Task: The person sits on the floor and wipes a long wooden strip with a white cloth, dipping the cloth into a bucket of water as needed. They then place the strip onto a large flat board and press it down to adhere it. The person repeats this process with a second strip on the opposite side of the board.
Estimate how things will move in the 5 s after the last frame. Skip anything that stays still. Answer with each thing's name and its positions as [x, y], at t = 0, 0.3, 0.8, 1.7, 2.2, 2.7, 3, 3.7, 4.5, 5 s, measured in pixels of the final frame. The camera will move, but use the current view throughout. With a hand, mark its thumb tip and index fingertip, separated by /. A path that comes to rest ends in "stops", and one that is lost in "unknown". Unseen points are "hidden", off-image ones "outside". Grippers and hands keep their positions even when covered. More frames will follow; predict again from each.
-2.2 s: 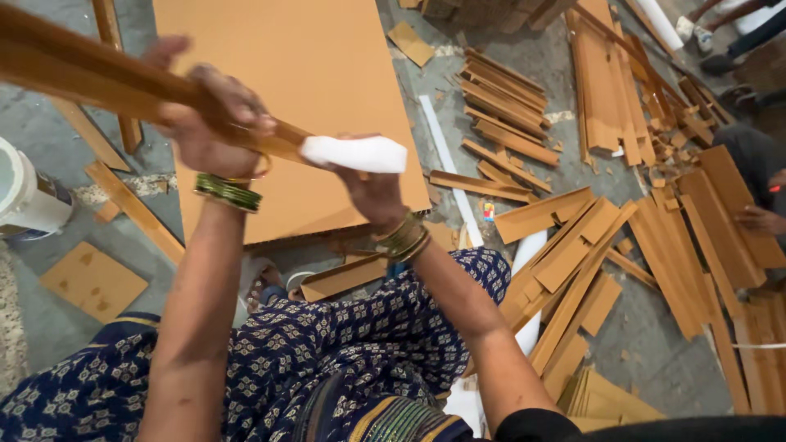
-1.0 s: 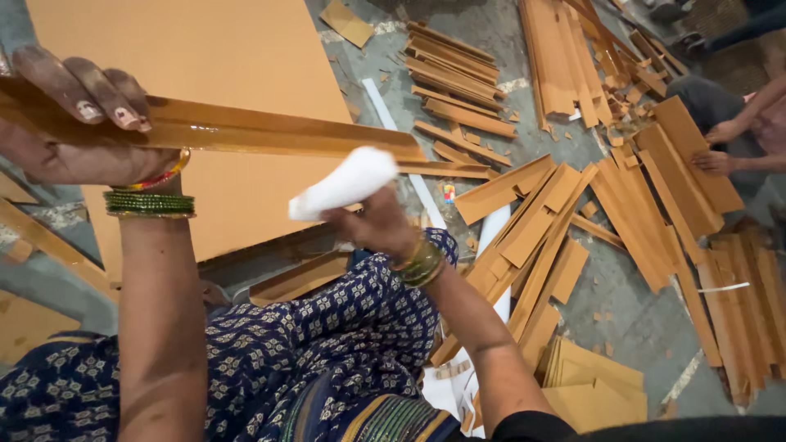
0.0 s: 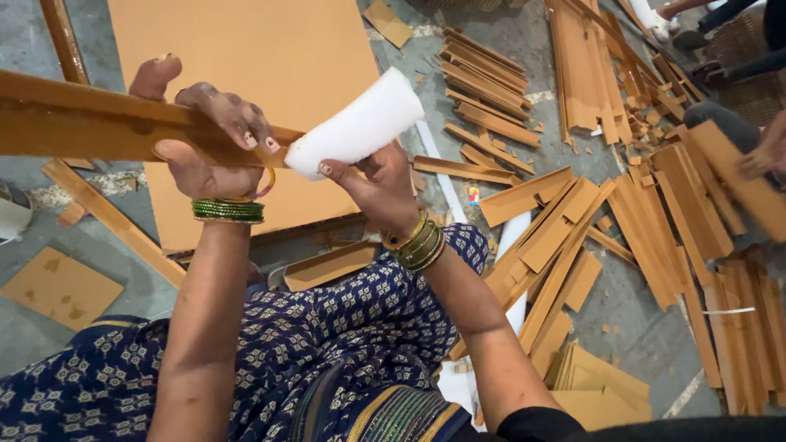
long brown angled strip: [123, 126] [212, 140] [229, 135] [192, 131] [172, 148] [160, 148] [158, 150] [167, 146] [149, 154] [112, 146]
white foam wiping pad: [356, 125] [426, 146] [396, 185] [432, 169] [436, 155] [410, 149] [437, 142] [420, 146] [407, 143] [352, 117]
left hand: [160, 152]/[161, 60] [39, 134]/[34, 31] [63, 119]/[74, 35] [29, 97]/[76, 98] [18, 126]/[37, 124] [9, 129]/[36, 135] outside/[30, 141] outside/[42, 139] outside/[2, 143] outside
right hand: [329, 171]/[336, 145] [402, 170]/[419, 151] [381, 182]/[396, 170] [403, 178]/[415, 161] [416, 179]/[423, 155] [390, 180]/[395, 160] [409, 171]/[416, 148] [397, 171]/[409, 153] [387, 171]/[398, 149] [336, 156]/[345, 125]

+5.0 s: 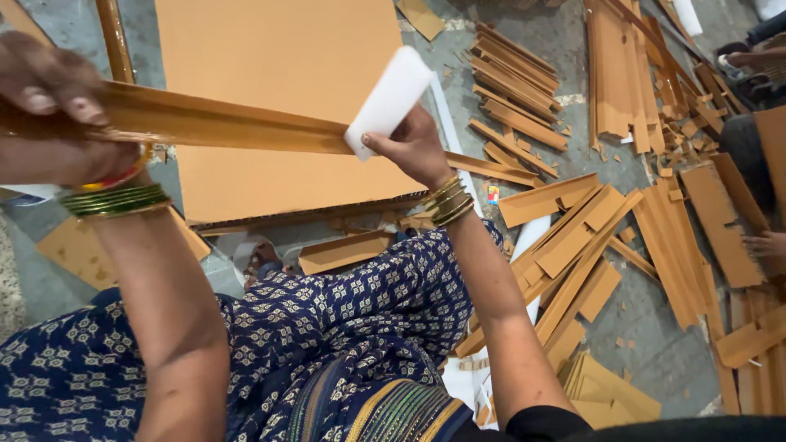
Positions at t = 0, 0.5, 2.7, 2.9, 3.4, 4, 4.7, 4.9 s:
long brown angled strip: [160, 117] [9, 48] [66, 40] [51, 35] [97, 10] [87, 51] [118, 69] [94, 80]
white foam wiping pad: [388, 103] [289, 73] hidden outside stops
left hand: [24, 88]/[57, 107] outside outside outside outside outside outside outside
right hand: [368, 141]/[378, 112] [281, 99]/[283, 92] [138, 58]/[141, 6] [161, 122]/[167, 50] [187, 122]/[201, 58] [214, 136]/[243, 94] [254, 143]/[275, 118] [280, 145]/[291, 101]

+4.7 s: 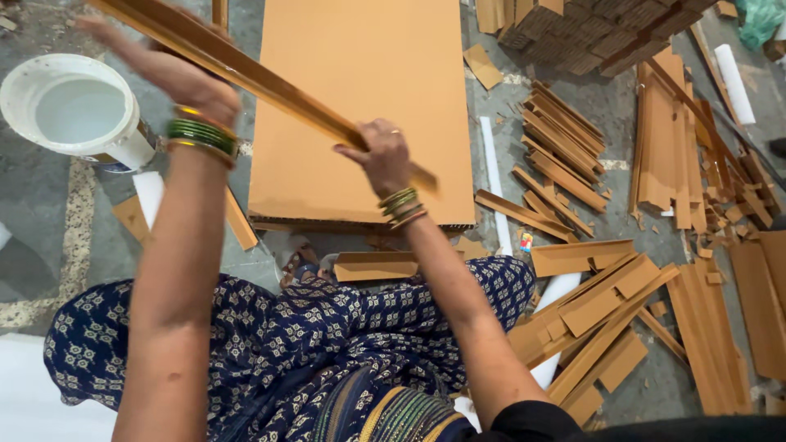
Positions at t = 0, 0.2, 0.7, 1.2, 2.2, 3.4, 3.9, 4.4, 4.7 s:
long brown angled strip: [246, 74] [226, 80] [250, 83] [249, 87] [281, 111] [270, 107] [305, 128] [318, 130] [339, 139]
left hand: [59, 46]/[128, 13] [21, 47]/[120, 29] [139, 77]/[212, 66] [166, 90]/[227, 73] [181, 105]/[234, 91] [181, 95]/[237, 92] [88, 88]/[157, 66] [64, 81]/[136, 54] [76, 78]/[134, 76]
right hand: [337, 153]/[359, 133] [359, 157]/[376, 120] [324, 116]/[349, 107] [329, 120]/[352, 106] [323, 137]/[352, 116] [313, 124]/[318, 115] [335, 160]/[352, 137] [344, 162]/[359, 138] [360, 164]/[374, 142]

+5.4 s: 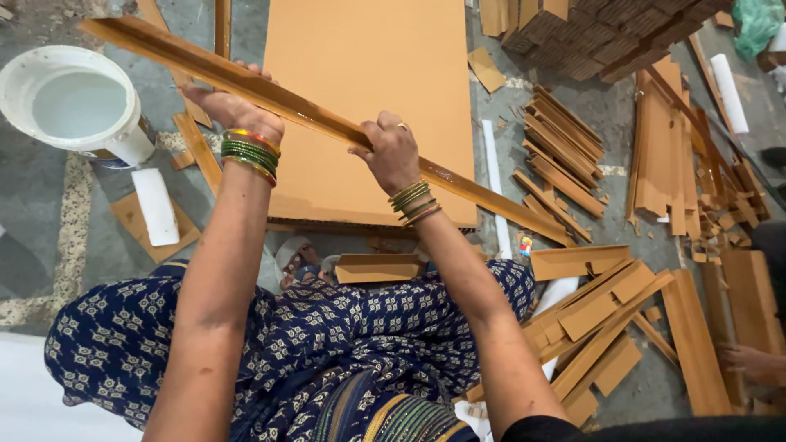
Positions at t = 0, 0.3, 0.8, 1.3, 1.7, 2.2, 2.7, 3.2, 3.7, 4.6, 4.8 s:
long brown angled strip: [325, 122] [312, 129] [298, 114] [290, 121] [288, 108] [283, 116] [282, 114] [278, 100] [265, 116] [279, 103] [292, 95]
left hand: [177, 89]/[236, 73] [155, 95]/[213, 86] [174, 89]/[231, 72] [160, 97]/[213, 90] [177, 85]/[229, 75] [165, 92]/[220, 82] [174, 85]/[217, 82] [185, 89]/[233, 72] [159, 94]/[215, 89] [175, 78]/[237, 70] [202, 76]/[266, 78]
right hand: [350, 151]/[363, 129] [336, 158]/[347, 132] [350, 159]/[357, 127] [324, 155]/[330, 120] [340, 148]/[348, 117] [316, 143]/[323, 118] [349, 160]/[363, 113] [362, 148]/[370, 119] [343, 165]/[355, 125] [339, 151]/[354, 122] [333, 137]/[346, 110]

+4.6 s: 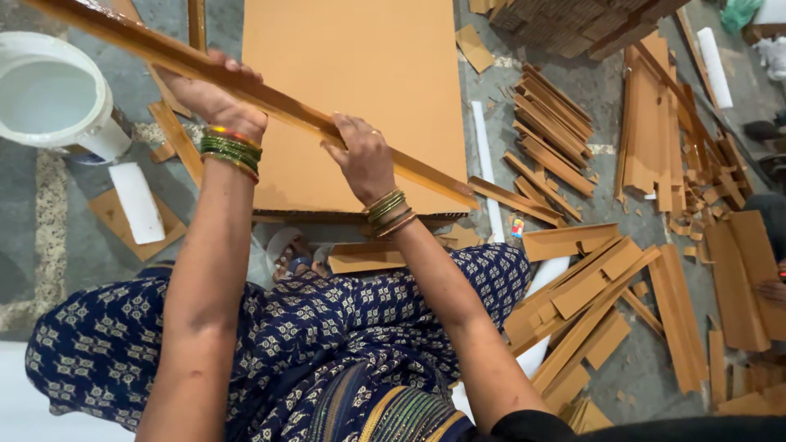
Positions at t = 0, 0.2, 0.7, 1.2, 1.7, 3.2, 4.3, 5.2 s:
long brown angled strip: [258, 96] [271, 88] [236, 91] [238, 79] [243, 81] [232, 65] [235, 65] [226, 64]
left hand: [145, 73]/[212, 63] [175, 70]/[243, 70] [162, 84]/[227, 81] [169, 67]/[230, 65] [158, 67]/[227, 65] [222, 56]/[265, 76] [192, 56]/[245, 69] [203, 50]/[247, 76]
right hand: [324, 144]/[338, 113] [317, 130]/[328, 101] [293, 148]/[307, 108] [329, 143]/[356, 120] [317, 147]/[344, 128] [313, 151]/[341, 139] [313, 156]/[338, 147] [298, 161]/[307, 134]

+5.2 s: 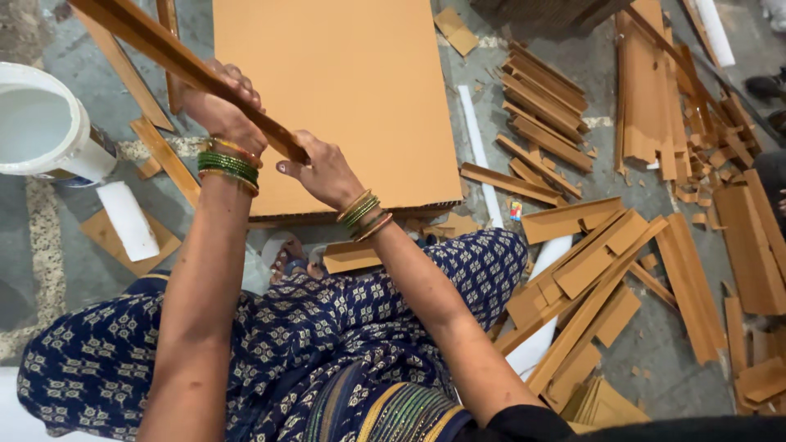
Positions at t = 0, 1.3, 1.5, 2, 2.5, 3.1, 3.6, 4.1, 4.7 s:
long brown angled strip: [196, 71] [9, 160] outside outside outside outside outside outside outside
white foam wiping pad: [128, 221] [131, 228] [137, 224] [128, 187] [29, 93] [44, 121] [145, 103] outside [301, 85]
left hand: [173, 60]/[219, 82] outside outside outside unknown
right hand: [279, 163]/[287, 135] [135, 248]/[150, 200] [136, 240]/[142, 229] [140, 190]/[139, 176] [55, 117]/[48, 90] [61, 139]/[43, 113] [144, 115]/[146, 109] outside [312, 107]/[305, 95]

